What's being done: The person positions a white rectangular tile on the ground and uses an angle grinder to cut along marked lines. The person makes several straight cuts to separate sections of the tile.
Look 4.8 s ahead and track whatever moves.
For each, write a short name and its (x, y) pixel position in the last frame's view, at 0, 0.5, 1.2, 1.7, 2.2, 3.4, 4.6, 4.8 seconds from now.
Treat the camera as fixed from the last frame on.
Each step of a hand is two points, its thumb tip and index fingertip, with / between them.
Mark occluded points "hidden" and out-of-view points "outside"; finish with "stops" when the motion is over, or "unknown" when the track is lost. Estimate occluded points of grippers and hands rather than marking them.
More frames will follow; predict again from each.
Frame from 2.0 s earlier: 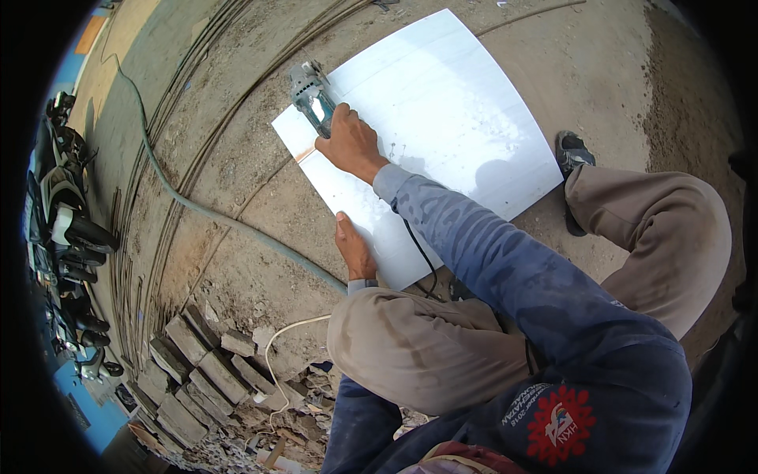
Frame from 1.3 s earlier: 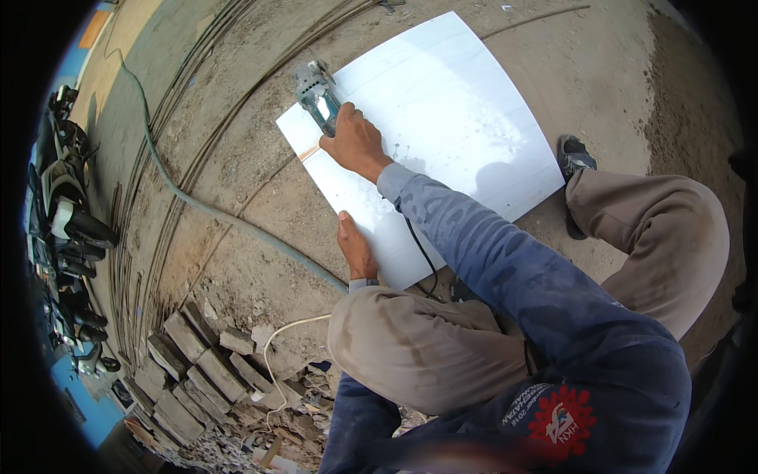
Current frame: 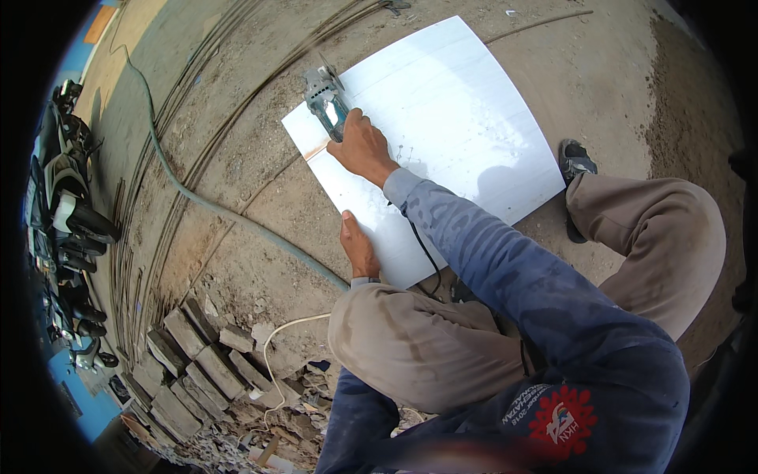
right hand: (335, 144)/(356, 123) (337, 147)/(358, 126) (341, 151)/(361, 131) (344, 154)/(364, 135) (347, 159)/(366, 137) (353, 167)/(371, 146) (361, 177)/(378, 157) (362, 178)/(379, 158)

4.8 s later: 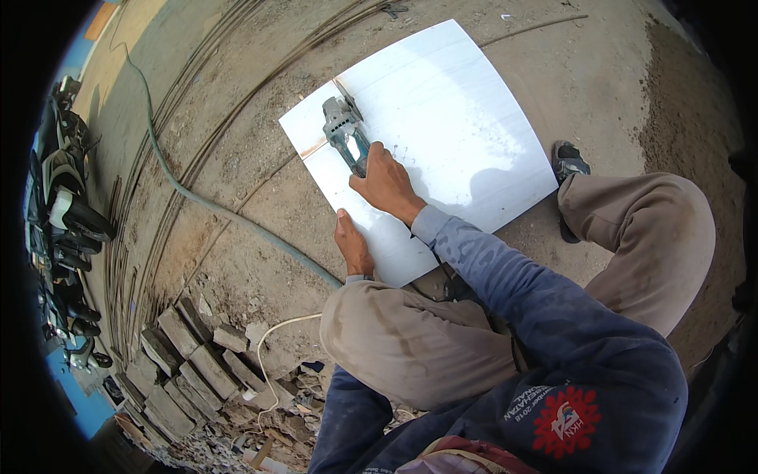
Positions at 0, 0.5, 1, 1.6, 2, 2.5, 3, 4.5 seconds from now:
right hand: (358, 177)/(375, 158) (357, 176)/(374, 156) (355, 173)/(372, 153) (355, 174)/(373, 153) (354, 171)/(373, 152) (349, 166)/(369, 146) (345, 159)/(365, 140) (342, 153)/(361, 134)

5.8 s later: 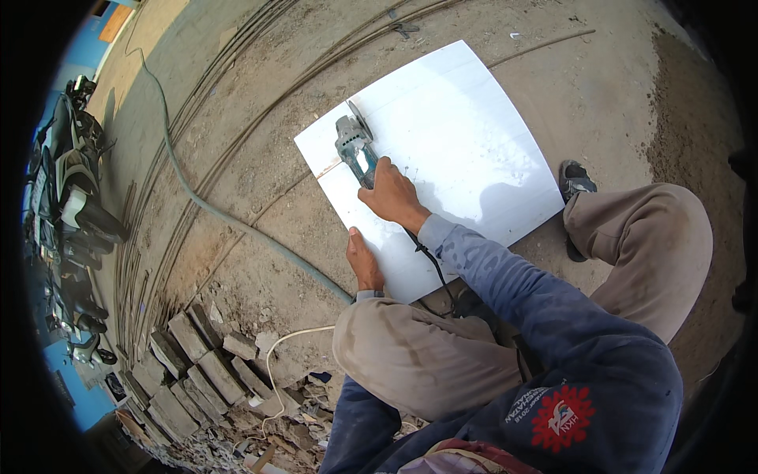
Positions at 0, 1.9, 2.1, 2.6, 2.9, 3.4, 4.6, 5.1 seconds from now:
left hand: (350, 229)/(366, 223) (315, 176)/(325, 186) (312, 172)/(323, 173) (309, 164)/(319, 166) (309, 166)/(308, 174) (488, 260)/(461, 270) (450, 282)/(450, 278) (450, 281)/(450, 277)
right hand: (366, 191)/(384, 172) (379, 44)/(373, 20) (414, 40)/(395, 19) (420, 45)/(396, 24) (414, 57)/(390, 39) (382, 136)/(364, 122) (366, 177)/(352, 163) (363, 179)/(350, 164)

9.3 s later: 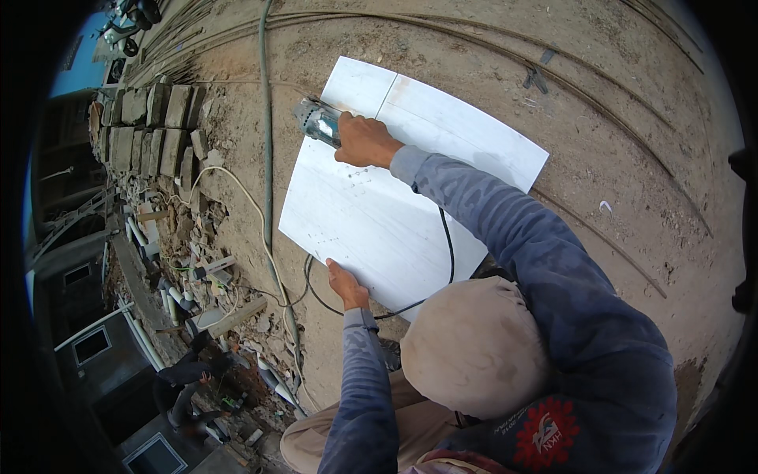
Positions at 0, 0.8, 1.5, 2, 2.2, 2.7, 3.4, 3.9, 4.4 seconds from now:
right hand: (345, 152)/(353, 130) (356, 157)/(364, 135) (417, 151)/(435, 120) (457, 149)/(474, 120) (448, 152)/(464, 121) (375, 170)/(389, 147) (382, 176)/(392, 152) stops

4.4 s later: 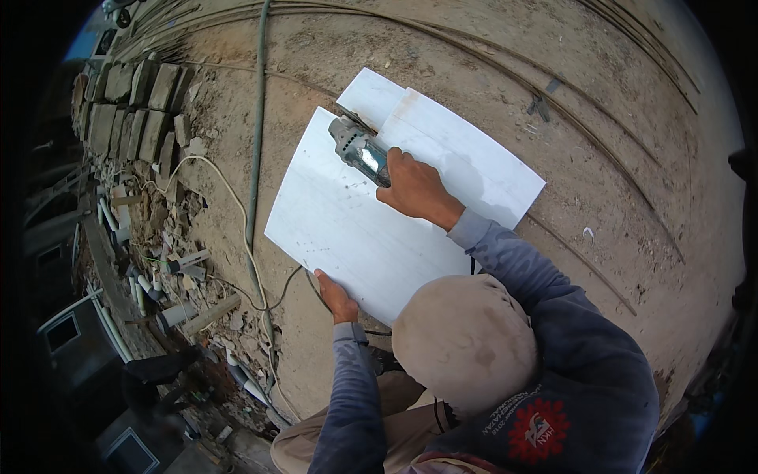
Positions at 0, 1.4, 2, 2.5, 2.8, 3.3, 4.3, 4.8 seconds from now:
right hand: (387, 190)/(397, 167) (390, 193)/(399, 168) (390, 192)/(400, 169) (388, 190)/(400, 169) (403, 173)/(422, 149) (484, 180)/(501, 149) (438, 193)/(448, 165) (419, 179)/(427, 153)

